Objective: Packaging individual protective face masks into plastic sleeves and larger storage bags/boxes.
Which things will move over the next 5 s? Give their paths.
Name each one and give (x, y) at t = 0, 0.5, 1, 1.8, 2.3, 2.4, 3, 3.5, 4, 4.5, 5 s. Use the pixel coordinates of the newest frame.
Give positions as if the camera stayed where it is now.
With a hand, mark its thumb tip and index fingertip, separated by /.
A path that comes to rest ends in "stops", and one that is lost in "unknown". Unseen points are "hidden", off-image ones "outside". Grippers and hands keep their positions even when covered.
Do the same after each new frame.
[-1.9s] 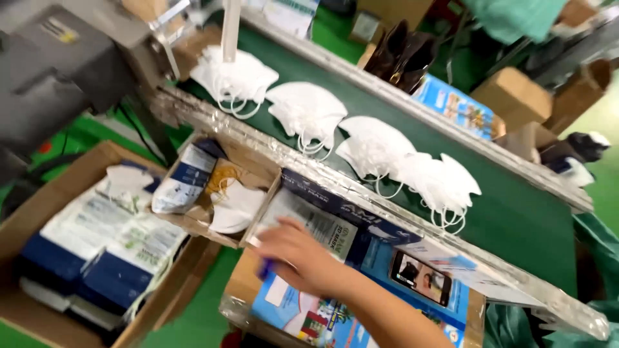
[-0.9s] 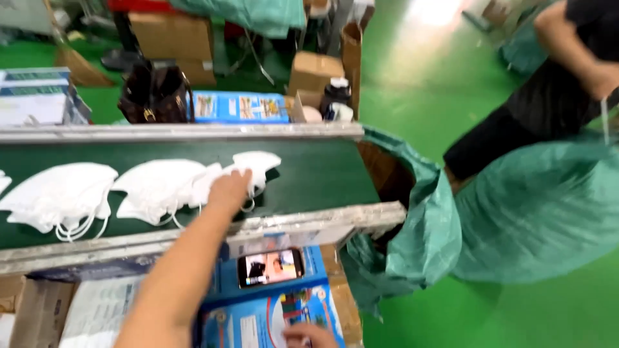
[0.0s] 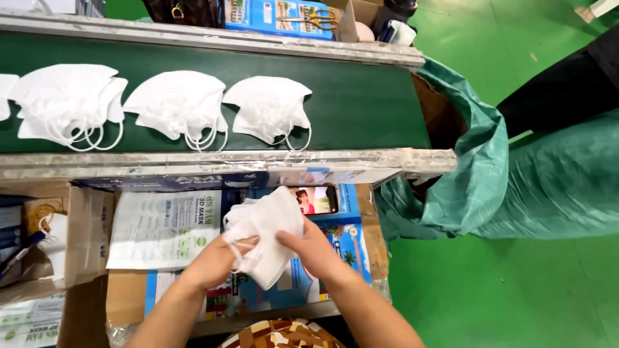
blue marker pen: (21, 251) (21, 251) (21, 251) (21, 251) (21, 251) (21, 251) (21, 251) (21, 251) (6, 261) outside (264, 251)
stack of white masks: (265, 235) (277, 247) (285, 251) (265, 250) hidden hidden hidden hidden hidden hidden hidden
white and navy mask pouch: (172, 229) (172, 229) (172, 229) (241, 277) (246, 266) (255, 277) (279, 268) (400, 88) stops
single white mask used as a note: outside outside outside outside outside outside outside outside outside outside (130, 256)
left hand: (250, 242)/(255, 228) (245, 241)/(249, 215) (233, 226)/(228, 219) (245, 235)/(240, 223) (233, 234)/(229, 237) (248, 255)/(246, 248) (243, 261)/(239, 256) outside (2, 276)/(3, 280) outside unknown
right hand: (289, 228)/(279, 214) (293, 260)/(292, 248) (305, 260)/(293, 242) (263, 268)/(258, 260) (262, 268)/(258, 252) (265, 264)/(262, 250) (275, 258)/(271, 254) (314, 201)/(310, 206) (18, 247)/outside outside (253, 249)/(250, 248)

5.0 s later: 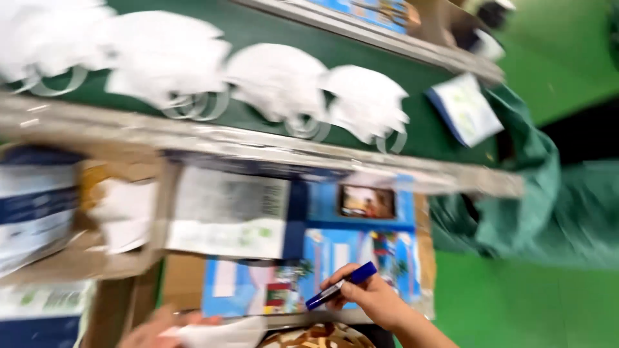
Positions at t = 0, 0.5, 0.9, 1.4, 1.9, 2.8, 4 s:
blue marker pen: (341, 285) (416, 294) (379, 291) (385, 279) (394, 279) (388, 296) (401, 288)
single white mask used as a note: (181, 270) (371, 263) (367, 264) (367, 265) (369, 267) (373, 268) (375, 268)
right hand: (343, 288)/(333, 283) (421, 294)/(417, 286) (393, 284)/(389, 286) (379, 275)/(386, 267) (385, 273)/(393, 267) (380, 292)/(386, 286) (391, 280)/(397, 276)

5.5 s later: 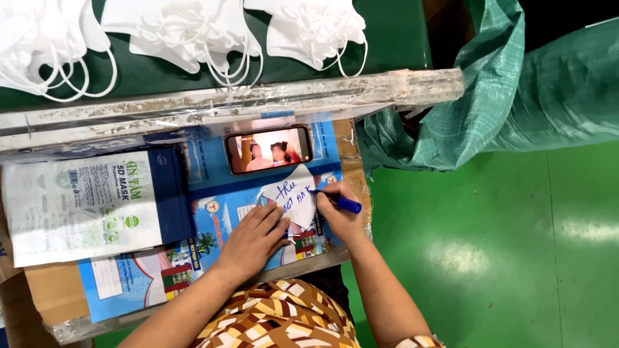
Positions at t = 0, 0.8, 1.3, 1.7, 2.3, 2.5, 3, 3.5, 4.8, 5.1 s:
blue marker pen: (338, 200) (340, 198) (344, 201) (339, 202) (336, 217) (326, 216) outside hidden hidden outside
single white mask used as a note: (293, 197) (293, 198) (296, 199) (295, 195) (292, 194) (292, 194) (299, 193) (375, 161) (338, 190) (338, 190)
stack of white masks: (309, 27) (309, 27) (309, 27) (309, 27) (309, 27) (309, 27) (309, 27) (309, 27) (274, 162) (248, 202)
left hand: (287, 244)/(286, 220) (287, 245)/(288, 221) (306, 239)/(306, 219) (306, 230)/(308, 210) (298, 227)/(302, 203) (295, 228)/(294, 213) outside (121, 179)/(97, 153) (217, 196)/(198, 132) (238, 234)/(232, 175)
right hand: (318, 197)/(325, 194) (321, 194)/(327, 192) (326, 194)/(331, 192) (322, 198)/(327, 194) (322, 219)/(325, 214) (304, 214)/(314, 212) (310, 185)/(319, 176) (384, 157)/(393, 136) (299, 185)/(299, 161) (257, 224)/(258, 178)

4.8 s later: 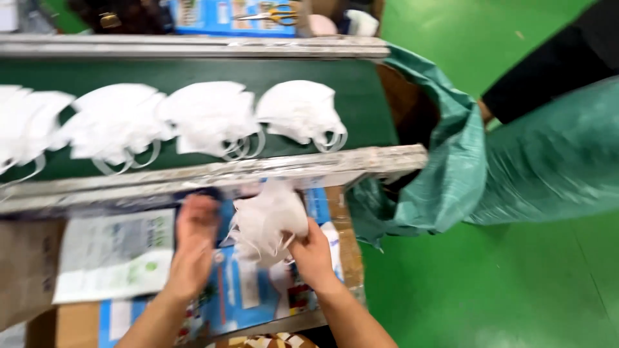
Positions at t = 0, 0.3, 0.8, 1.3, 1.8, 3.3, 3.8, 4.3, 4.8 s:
stack of white masks: (269, 222) (242, 260) (242, 259) (233, 251) (204, 296) hidden hidden hidden hidden
white and navy mask pouch: (124, 253) (124, 253) (124, 253) (124, 253) (131, 256) (224, 284) (452, 144) hidden hidden
stack of white masks: (300, 111) (300, 111) (300, 111) (300, 111) (300, 111) (300, 111) (300, 111) (316, 133) (226, 259)
left hand: (208, 243)/(201, 195) (232, 287)/(229, 232) (228, 278)/(232, 241) (194, 246)/(186, 235) (195, 238)/(190, 237) (209, 258)/(213, 249) (208, 269)/(207, 249) (218, 256)/(220, 229) (220, 269)/(206, 229)
right hand: (286, 239)/(288, 220) (251, 278)/(252, 234) (237, 280)/(242, 249) (248, 269)/(241, 250) (220, 288)/(216, 262) (268, 255)/(262, 251) (408, 96)/(433, 106) (311, 150)/(311, 130) (252, 266)/(246, 240)

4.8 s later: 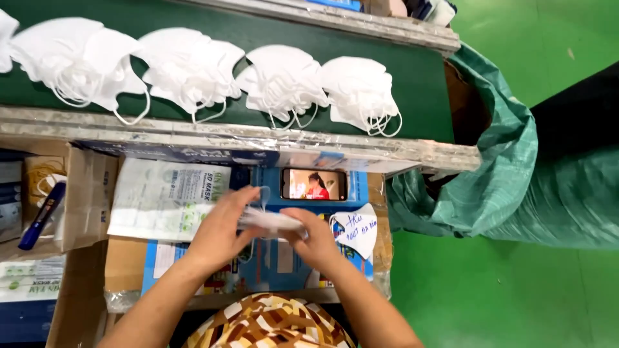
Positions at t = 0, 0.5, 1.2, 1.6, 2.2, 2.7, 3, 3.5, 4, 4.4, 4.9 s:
stack of white masks: (271, 222) (272, 228) (285, 265) (255, 247) (271, 219) hidden hidden hidden hidden hidden hidden
white and navy mask pouch: (176, 200) (176, 200) (176, 200) (171, 204) (224, 225) (244, 235) (251, 253) (266, 247) (522, 98) hidden hidden
stack of white masks: (360, 92) (360, 92) (360, 92) (360, 92) (360, 92) (360, 92) (360, 92) (360, 92) (360, 92) (419, 92) (251, 206)
left hand: (260, 231)/(255, 190) (261, 243)/(266, 199) (229, 211)/(231, 190) (226, 201)/(218, 202) (251, 223)/(254, 217) (245, 211)/(244, 209) (260, 227)/(260, 220) (268, 227)/(268, 218) (247, 224)/(249, 204) (258, 234)/(260, 218) (248, 214)/(253, 205)
right hand: (285, 235)/(284, 209) (263, 248)/(272, 217) (289, 252)/(284, 236) (280, 262)/(268, 245) (263, 239)/(257, 231) (265, 247)/(259, 233) (271, 228)/(273, 225) (284, 222)/(284, 217) (506, 104)/(486, 100) (417, 96)/(458, 79) (261, 259)/(260, 204)

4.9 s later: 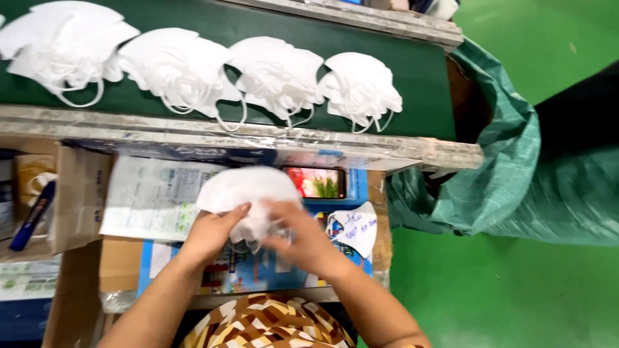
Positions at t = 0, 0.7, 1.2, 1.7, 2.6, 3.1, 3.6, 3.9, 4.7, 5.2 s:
stack of white masks: (250, 201) (260, 231) (282, 280) (253, 254) hidden hidden hidden hidden hidden hidden
white and navy mask pouch: (162, 197) (162, 197) (162, 197) (171, 192) (253, 246) (243, 245) (445, 93) (466, 94) hidden hidden
stack of white masks: (361, 87) (361, 87) (361, 87) (361, 87) (361, 87) (361, 87) (361, 87) (361, 76) (267, 228) (266, 236)
left hand: (246, 208)/(251, 199) (257, 232)/(260, 194) (228, 204)/(229, 185) (224, 193)/(215, 196) (255, 217)/(254, 217) (263, 223)/(260, 217) (248, 212)/(242, 188) (259, 216)/(259, 198) (248, 229)/(251, 195) (250, 238)/(272, 208)
right hand: (259, 256)/(258, 200) (256, 251)/(277, 201) (300, 262)/(290, 253) (266, 266)/(260, 245) (270, 242)/(263, 230) (267, 227)/(268, 227) (442, 115)/(431, 106) (356, 85)/(405, 64) (271, 237)/(272, 207) (257, 242)/(258, 223)

